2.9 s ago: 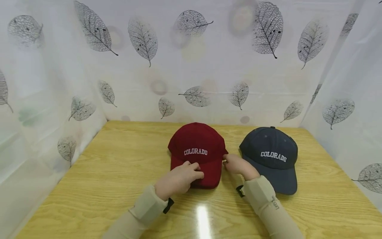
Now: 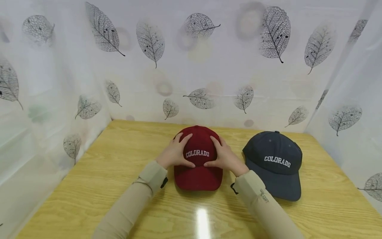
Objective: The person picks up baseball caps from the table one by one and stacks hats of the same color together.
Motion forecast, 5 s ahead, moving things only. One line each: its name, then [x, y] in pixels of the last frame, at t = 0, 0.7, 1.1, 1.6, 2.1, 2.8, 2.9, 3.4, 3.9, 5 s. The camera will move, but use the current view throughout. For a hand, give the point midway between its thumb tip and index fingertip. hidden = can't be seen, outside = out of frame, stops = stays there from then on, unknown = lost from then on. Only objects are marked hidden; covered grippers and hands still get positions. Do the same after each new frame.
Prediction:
red Colorado baseball cap: [198, 157] [199, 157] [199, 158] [192, 154] [184, 149] stops
left hand: [194, 150] [184, 154] [178, 170] [173, 165] [163, 160] [178, 156] [183, 157] [207, 162] [231, 166] [249, 176]
right hand: [208, 150] [217, 155] [219, 165] [212, 163] [202, 158] [215, 158] [218, 158] [240, 157] [271, 160] [294, 176]

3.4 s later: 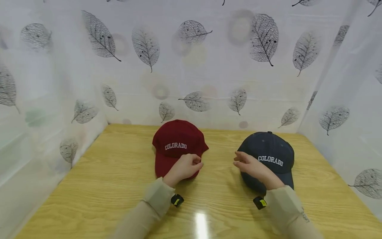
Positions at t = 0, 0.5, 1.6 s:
left hand: [202, 163] [225, 166] [244, 176]
right hand: [234, 157] [263, 159] [286, 174]

